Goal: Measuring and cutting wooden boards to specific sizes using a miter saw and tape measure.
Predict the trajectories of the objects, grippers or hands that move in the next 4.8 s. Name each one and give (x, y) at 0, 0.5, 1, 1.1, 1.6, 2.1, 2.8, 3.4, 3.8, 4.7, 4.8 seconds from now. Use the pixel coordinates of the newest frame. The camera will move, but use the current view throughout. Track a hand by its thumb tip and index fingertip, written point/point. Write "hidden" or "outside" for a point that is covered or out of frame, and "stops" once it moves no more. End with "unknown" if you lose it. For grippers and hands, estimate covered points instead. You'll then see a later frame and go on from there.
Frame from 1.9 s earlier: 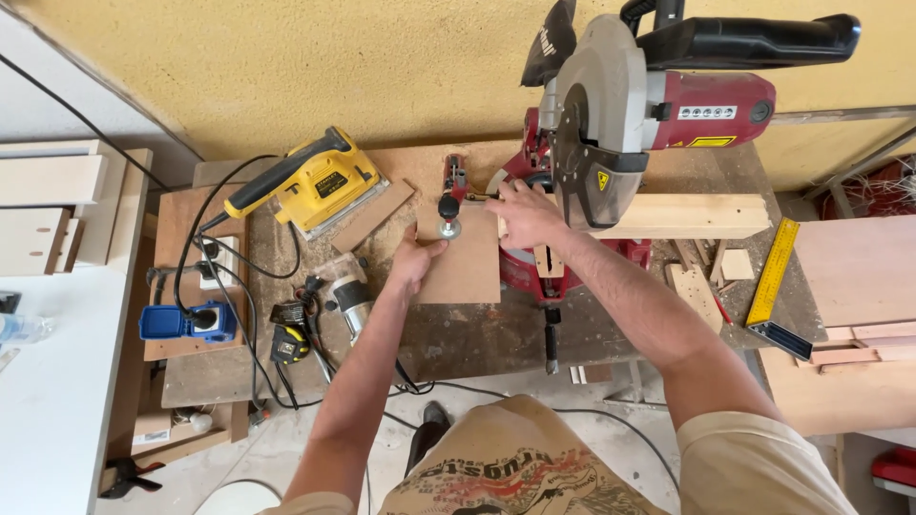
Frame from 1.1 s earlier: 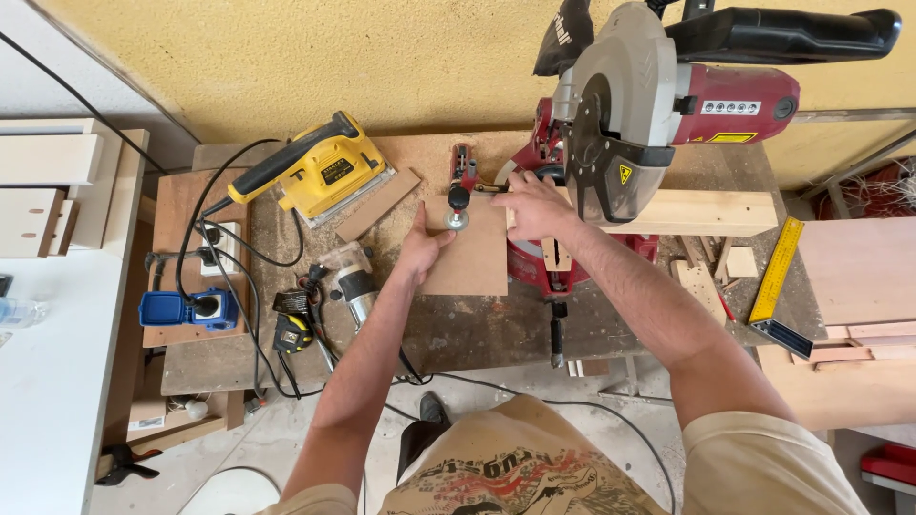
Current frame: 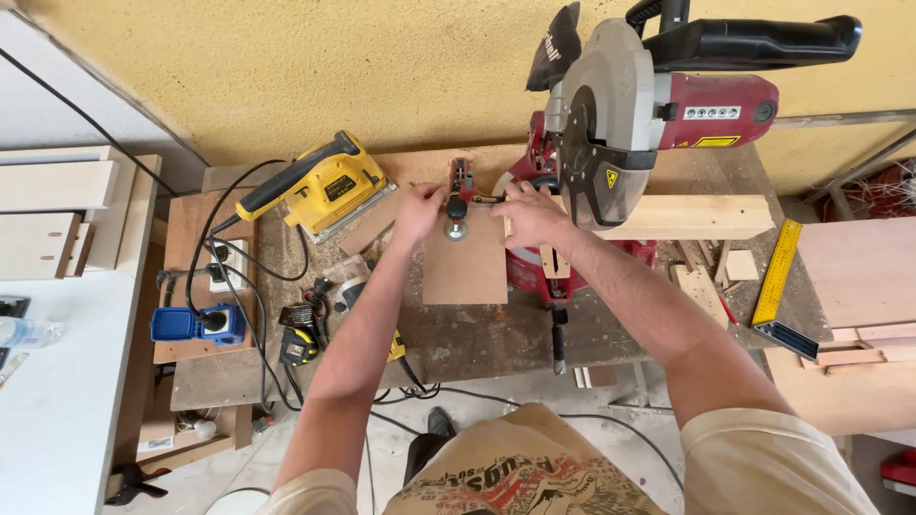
left hand: (448, 189)/(447, 187) (434, 213)/(420, 207) (447, 223)/(435, 221) (444, 216)/(428, 219) (440, 216)/(426, 216) (456, 191)/(455, 175) (453, 186)/(440, 194) (481, 213)/(457, 212) (469, 223)/(451, 215) (472, 201)/(459, 210) (473, 205)/(458, 209)

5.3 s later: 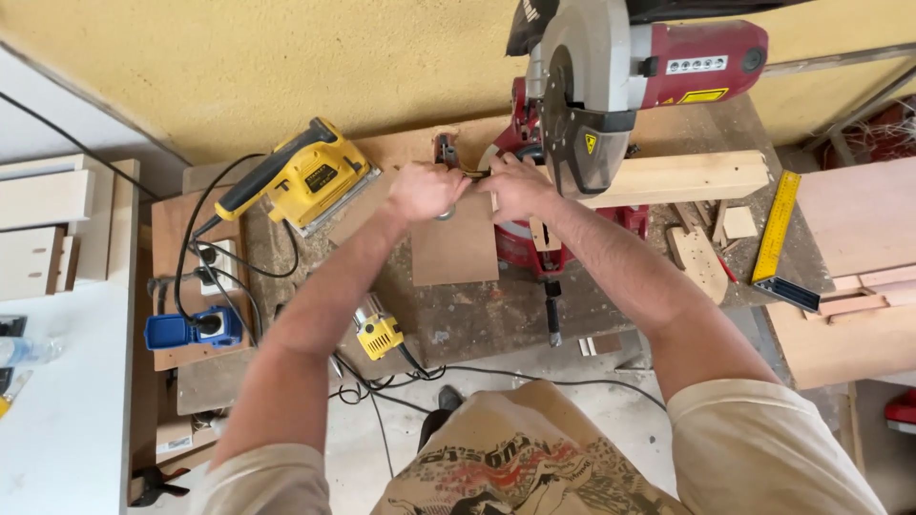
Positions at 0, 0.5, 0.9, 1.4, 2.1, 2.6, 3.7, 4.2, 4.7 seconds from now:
long pine beam: (631, 180) (631, 181) (634, 181) (632, 183) (623, 182) (647, 182) (635, 182) (636, 190) (648, 189)
red and gray miter saw: (613, 86) (613, 86) (613, 86) (613, 86) (613, 86) (613, 86) (613, 86) (613, 86) (614, 128)
left hand: (463, 184)/(449, 192) (464, 176)/(451, 184) (462, 186)/(448, 192) (498, 231)/(489, 196) (505, 208)/(503, 187) (534, 208)/(529, 187) (526, 217)/(508, 180) (504, 212)/(521, 160) (493, 208)/(515, 165)
right hand: (496, 222)/(481, 197) (495, 220)/(481, 196) (496, 222)/(480, 197) (499, 219)/(481, 167) (648, 205)/(644, 157) (674, 208)/(670, 158) (684, 171)/(686, 140) (687, 43)/(717, 26) (668, 124)/(692, 126)

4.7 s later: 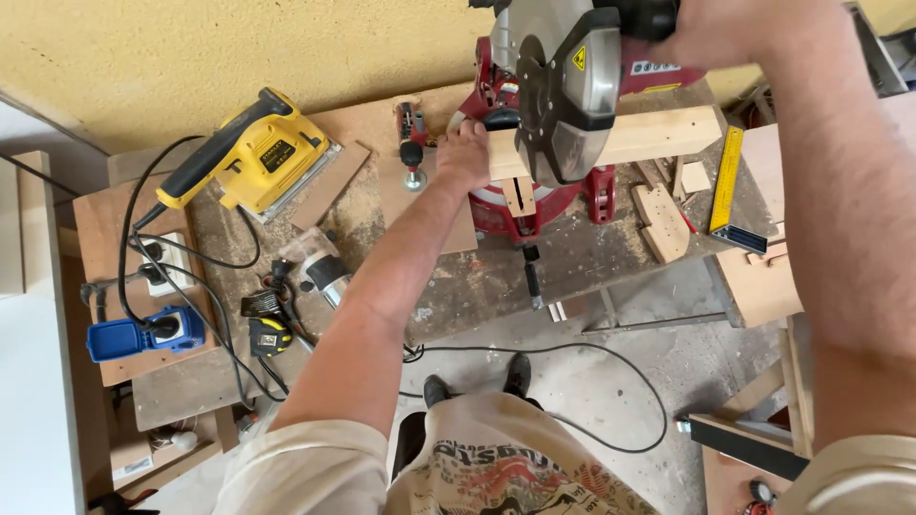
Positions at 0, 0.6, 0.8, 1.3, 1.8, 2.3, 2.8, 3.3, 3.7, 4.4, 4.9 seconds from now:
long pine beam: (613, 142) (615, 138) (614, 140) (611, 145) (502, 152) (691, 125) stops
red and gray miter saw: (580, 79) (574, 94) (571, 97) (567, 104) (566, 122) (564, 129) (564, 131) (557, 141) stops
right hand: (641, 63)/(662, 65) (633, 96)/(649, 75) (631, 107)/(656, 94) (629, 132)/(647, 111) (616, 174)/(626, 146) (602, 191)/(612, 166) (598, 196)/(608, 169) (591, 204)/(594, 177) (589, 205)/(589, 171) stops

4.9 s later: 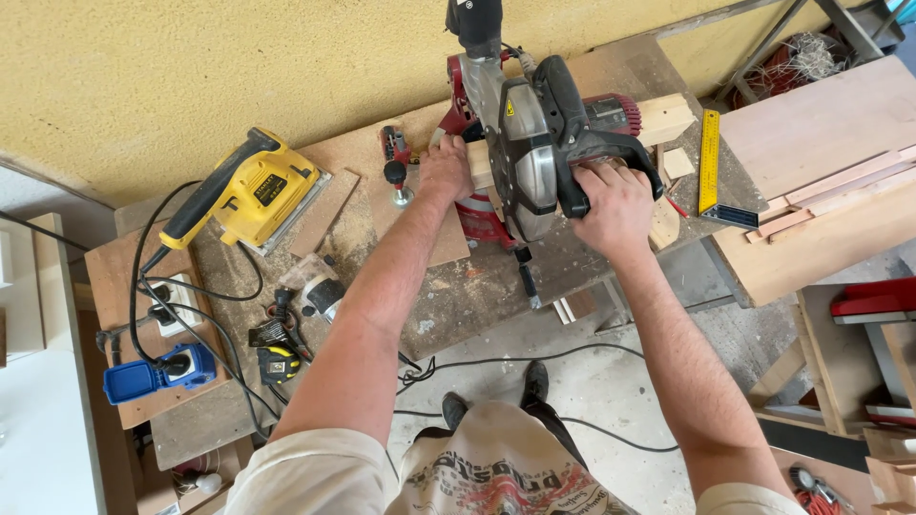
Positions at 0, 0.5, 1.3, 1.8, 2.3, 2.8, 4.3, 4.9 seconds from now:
long pine beam: (663, 119) (661, 121) (664, 120) (664, 120) (664, 120) (664, 120) (612, 128) (583, 150)
short pine block: hidden hidden hidden hidden hidden hidden (503, 167) (461, 310)
red and gray miter saw: (540, 143) (539, 145) (539, 146) (539, 145) (539, 144) (544, 136) (542, 34) (542, 34)
left hand: (462, 188)/(457, 151) (462, 188)/(457, 152) (461, 188)/(457, 150) (462, 186)/(458, 151) (464, 188)/(458, 152) (464, 188)/(459, 152) (500, 203)/(477, 154) (476, 335)/(444, 298)
right hand: (577, 203)/(574, 172) (577, 202)/(573, 172) (574, 200)/(573, 172) (575, 202)/(575, 173) (577, 205)/(574, 173) (585, 189)/(582, 157) (617, 159)/(598, 116) (588, 179)/(571, 133)

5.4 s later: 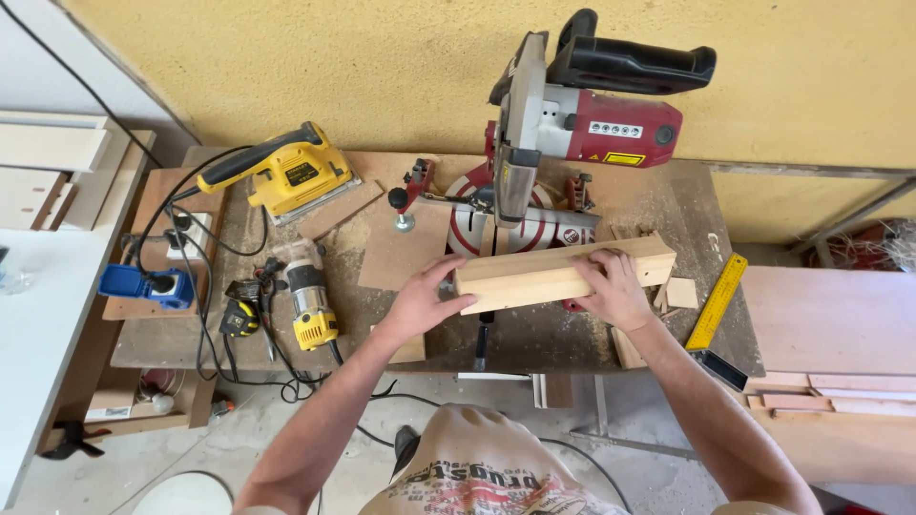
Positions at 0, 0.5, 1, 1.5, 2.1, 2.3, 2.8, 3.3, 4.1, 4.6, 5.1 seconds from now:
long pine beam: (564, 273) (578, 293) (561, 237) (557, 227) (543, 226) (543, 224) (543, 227) (545, 234) (555, 233) (553, 241) (477, 222)
red and gray miter saw: (550, 132) (550, 132) (550, 132) (550, 132) (550, 132) (550, 132) (550, 132) (547, 162) (523, 182) (523, 193) (520, 207)
left hand: (473, 301)/(464, 261) (468, 305)/(472, 296) (450, 324)/(429, 332) (430, 320)/(416, 324) (447, 267)/(441, 247) (479, 252)/(470, 193) (461, 245)/(467, 187) (457, 246)/(470, 190) (453, 242)/(469, 198) (453, 239)/(468, 202) (460, 241)/(467, 201)
right hand: (570, 286)/(573, 260) (583, 302)/(580, 281) (560, 260)/(565, 214) (554, 253)/(556, 205) (539, 253)/(539, 205) (538, 251)/(537, 203) (560, 176)/(567, 153) (580, 139)/(600, 119) (547, 195)/(568, 186) (552, 225)/(570, 208) (544, 259)/(556, 240)

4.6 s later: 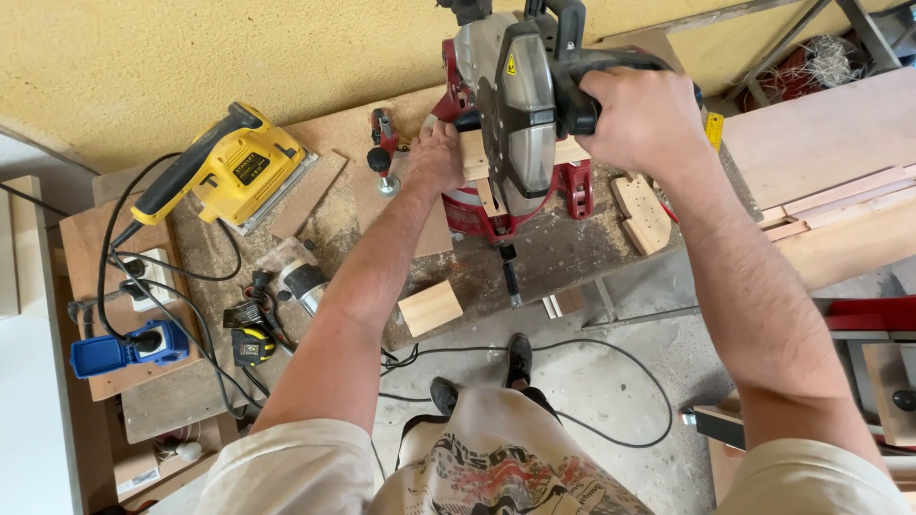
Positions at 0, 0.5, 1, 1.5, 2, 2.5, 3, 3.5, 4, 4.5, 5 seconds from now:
long pine beam: (561, 150) (471, 157) (470, 154) (468, 153) hidden hidden hidden (564, 142) (564, 142) (566, 142) (660, 157)
short pine block: hidden hidden hidden hidden hidden hidden hidden (462, 157) (469, 156) (465, 156) (490, 205)
red and gray miter saw: (531, 104) (527, 123) (524, 131) (521, 132) (520, 145) (519, 138) (519, 140) (520, 92) (524, 29) stops
left hand: (451, 183)/(452, 138) (456, 182)/(448, 138) (461, 184)/(446, 134) (459, 186)/(445, 134) (461, 185)/(445, 134) (461, 184)/(443, 133) (461, 185)/(443, 136) (449, 183)/(444, 132) (461, 186)/(447, 122) (468, 185)/(448, 132) (499, 232)/(470, 187)
right hand: (580, 129)/(592, 105) (571, 170)/(580, 145) (568, 184)/(571, 163) (565, 192)/(567, 165) (558, 202)/(558, 181) (557, 190)/(554, 171) (558, 192)/(553, 172) (567, 82)/(580, 56) outside (587, 168)/(586, 120) (657, 206)/(699, 186)

